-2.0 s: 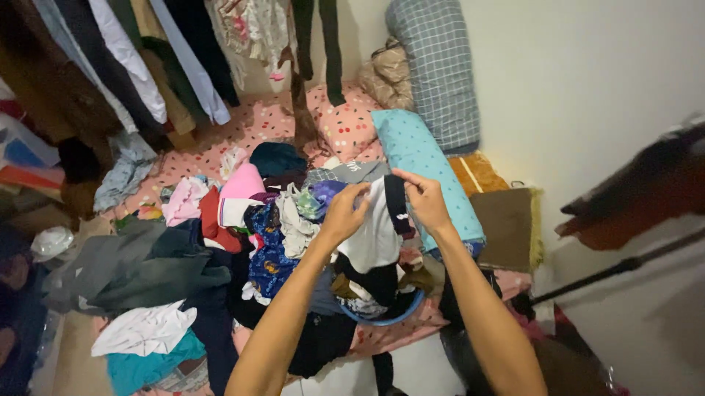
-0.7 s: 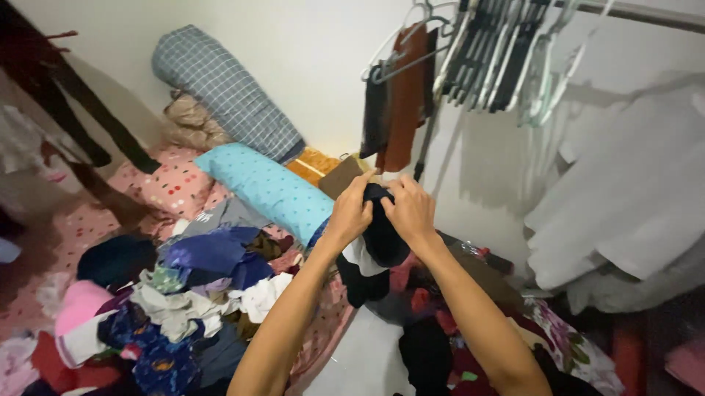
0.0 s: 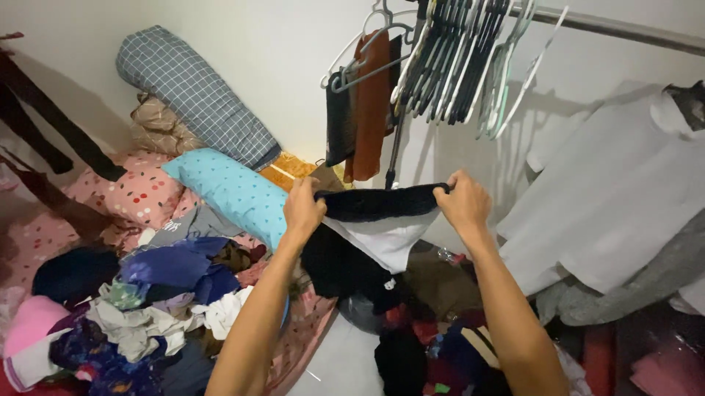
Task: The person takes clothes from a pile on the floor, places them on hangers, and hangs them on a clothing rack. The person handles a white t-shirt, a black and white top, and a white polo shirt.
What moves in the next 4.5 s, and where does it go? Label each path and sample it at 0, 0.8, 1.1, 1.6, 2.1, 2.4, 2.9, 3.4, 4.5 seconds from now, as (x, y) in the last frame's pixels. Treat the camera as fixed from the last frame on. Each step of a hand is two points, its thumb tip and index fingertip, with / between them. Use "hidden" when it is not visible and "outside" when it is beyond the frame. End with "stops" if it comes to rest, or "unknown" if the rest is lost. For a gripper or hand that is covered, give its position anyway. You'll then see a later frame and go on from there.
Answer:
black and white shorts: (369, 242) (369, 226) (376, 220) (380, 188) (373, 185) (390, 169) (393, 170) (386, 171) (387, 165)
left hand: (322, 200)/(318, 184) (331, 171)/(336, 168) (352, 170)/(353, 166) (359, 174)/(353, 167) (353, 124)/(345, 137) (353, 122)/(351, 135) (357, 124)/(354, 129) (368, 120)/(359, 121) (393, 156)/(388, 142)
right hand: (440, 190)/(451, 188) (433, 187)/(435, 184) (418, 165)/(418, 168) (422, 141)/(419, 151) (445, 172)/(449, 165) (453, 149)/(458, 152) (453, 144)/(462, 147) (432, 119)/(437, 137) (431, 111)/(432, 130)

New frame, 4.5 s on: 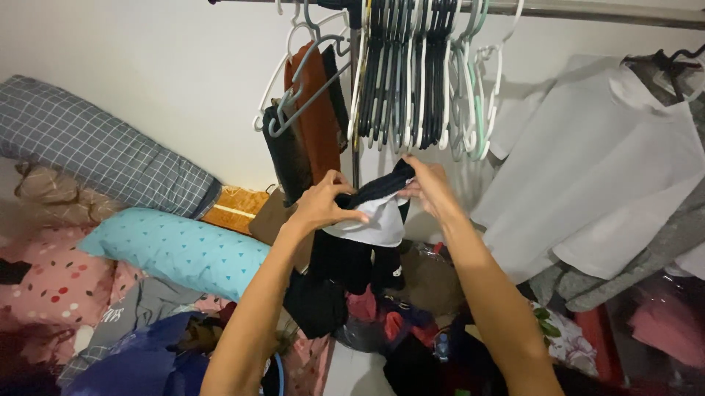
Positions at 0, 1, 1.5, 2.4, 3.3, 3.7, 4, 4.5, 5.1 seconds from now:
black and white shorts: (363, 229) (349, 228) (349, 223) (346, 237) (352, 241) (354, 240) (343, 235) stops
left hand: (369, 222)/(355, 198) (342, 177)/(350, 177) (336, 172)/(345, 169) (322, 186)/(329, 183) (349, 193)/(337, 188) (352, 200)/(346, 204) (346, 186)/(342, 193) (339, 179)/(335, 187) (343, 178)/(341, 186)
right hand: (398, 153)/(403, 169) (375, 222)/(376, 216) (378, 222)/(380, 211) (380, 212)/(383, 217) (385, 177)/(382, 182) (378, 180)/(379, 183) (361, 224)/(365, 213) (369, 220)/(364, 219) (356, 233)/(354, 227)

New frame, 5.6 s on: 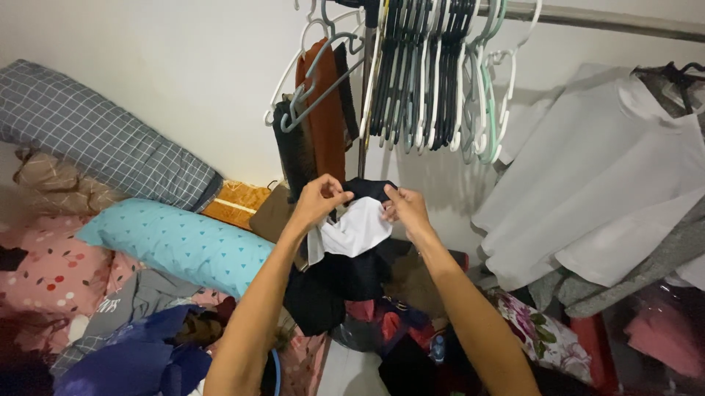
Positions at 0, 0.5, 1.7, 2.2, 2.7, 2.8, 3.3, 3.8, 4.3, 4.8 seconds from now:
black and white shorts: (355, 236) (361, 231) (351, 253) (337, 261) (357, 261) (357, 262) (390, 261) (393, 251) (361, 248) (361, 241)
left hand: (352, 197)/(341, 191) (362, 215)/(356, 213) (349, 200)/(352, 186) (370, 186)/(374, 183) (329, 180)/(332, 184) (325, 188)/(327, 191) (315, 239)/(309, 235) (356, 230)/(342, 243) (334, 200)/(333, 197) (336, 189)/(337, 189)
right hand: (386, 188)/(385, 201) (396, 181)/(393, 188) (418, 197)/(418, 206) (355, 231)/(350, 225) (374, 232)/(377, 237) (381, 235)/(384, 233) (391, 221)/(392, 217) (401, 199)/(398, 194) (418, 202)/(416, 192) (394, 224)/(407, 217)

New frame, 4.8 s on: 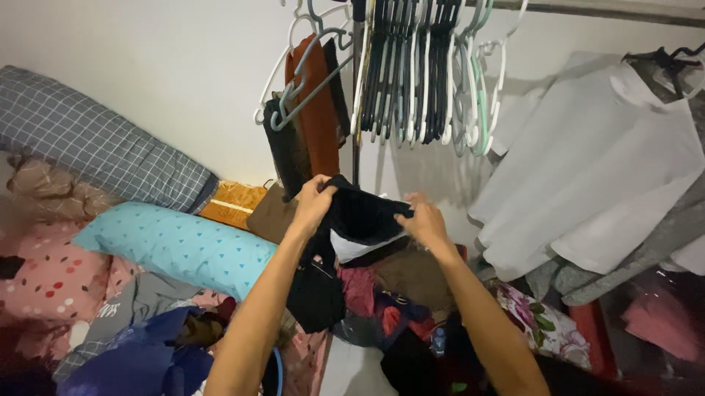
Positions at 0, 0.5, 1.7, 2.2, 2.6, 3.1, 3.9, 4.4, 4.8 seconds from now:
black and white shorts: (363, 236) (375, 246) (380, 227) (369, 223) (363, 223) (368, 226) (370, 239) (372, 244) (381, 265)
black plastic hanger: hidden hidden (465, 66) (456, 63) (461, 61) (473, 64) (441, 219) (447, 240) (469, 259)
left hand: (336, 185)/(337, 185) (339, 187)/(343, 187) (376, 165)/(370, 167) (373, 165)/(368, 164) (370, 168)/(365, 167) (373, 171)/(370, 170) (378, 188)/(373, 183) (382, 193)/(373, 184) (396, 209)/(384, 200)
right hand: (396, 218)/(408, 210) (429, 211)/(436, 202) (460, 100)/(466, 90) (450, 90)/(456, 96) (462, 79)/(460, 99) (466, 101)/(469, 116) (451, 212)/(451, 237) (465, 245)/(461, 269) (495, 262)/(492, 287)

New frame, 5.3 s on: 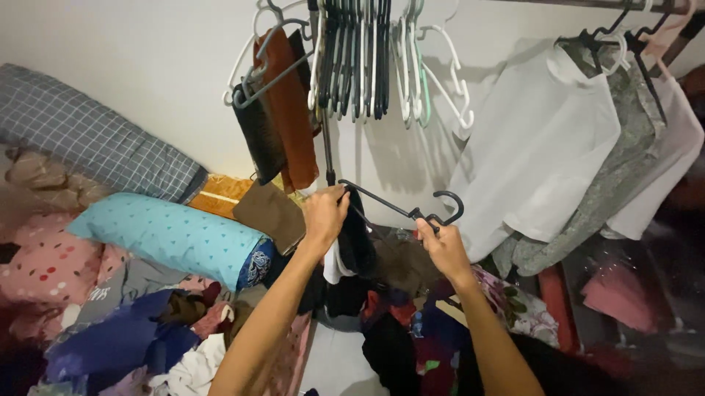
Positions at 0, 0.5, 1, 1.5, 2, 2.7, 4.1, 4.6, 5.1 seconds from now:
black and white shorts: (347, 251) (340, 270) (311, 283) (302, 249) (308, 244) (336, 235) (350, 239) stops
black plastic hanger: (397, 223) (397, 230) (386, 204) (374, 160) (364, 167) (357, 170) (357, 176) stops
left hand: (347, 194)/(346, 191) (349, 191)/(340, 195) (336, 200)/(323, 206) (312, 165)/(303, 176) (295, 165)/(285, 175) (296, 189)/(303, 177) (308, 204)/(304, 209) (299, 194)/(295, 197) (297, 188)/(288, 192)
right hand: (420, 222)/(421, 244) (416, 215)/(429, 244) (395, 196)/(418, 177) (354, 226)/(363, 229) (363, 217)/(374, 220) (413, 185)/(417, 191) (416, 186)/(421, 191) (426, 184)/(431, 188) (442, 186)/(449, 182)

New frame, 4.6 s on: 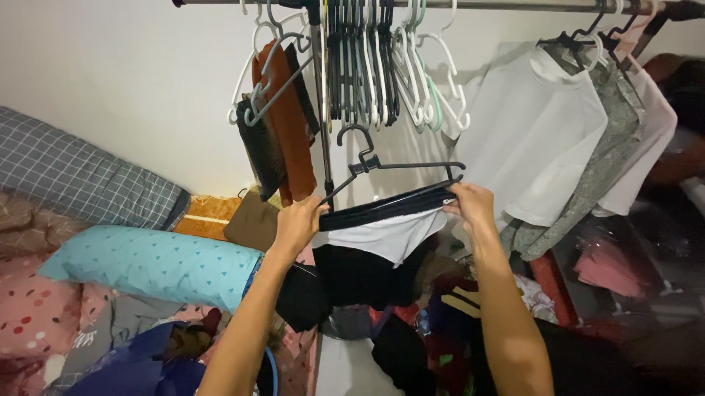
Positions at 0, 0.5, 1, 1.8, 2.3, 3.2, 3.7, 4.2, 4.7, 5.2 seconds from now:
black and white shorts: (378, 244) (382, 241) (380, 242) (381, 239) (389, 253) (419, 248) (505, 234) (594, 226) (592, 194) (560, 161)
black plastic hanger: (380, 185) (382, 183) (383, 180) (384, 187) (404, 187) (461, 199) (548, 175) (624, 157) (618, 123) (595, 83)
left hand: (326, 206)/(320, 210) (325, 201)/(316, 206) (324, 197)/(317, 197) (327, 198)/(321, 205) (336, 197)/(323, 182) (358, 197)/(358, 173) (459, 167)/(482, 146) (573, 155)/(567, 133) (596, 114)/(606, 95) (590, 65)/(592, 61)
right hand: (447, 185)/(451, 188) (461, 185)/(467, 180) (461, 192)/(466, 188) (466, 175)/(473, 170) (453, 202)/(457, 201) (508, 227)/(513, 224) (601, 202)/(605, 199) (686, 186)/(690, 183) (679, 151)/(683, 149) (643, 96)/(643, 93)

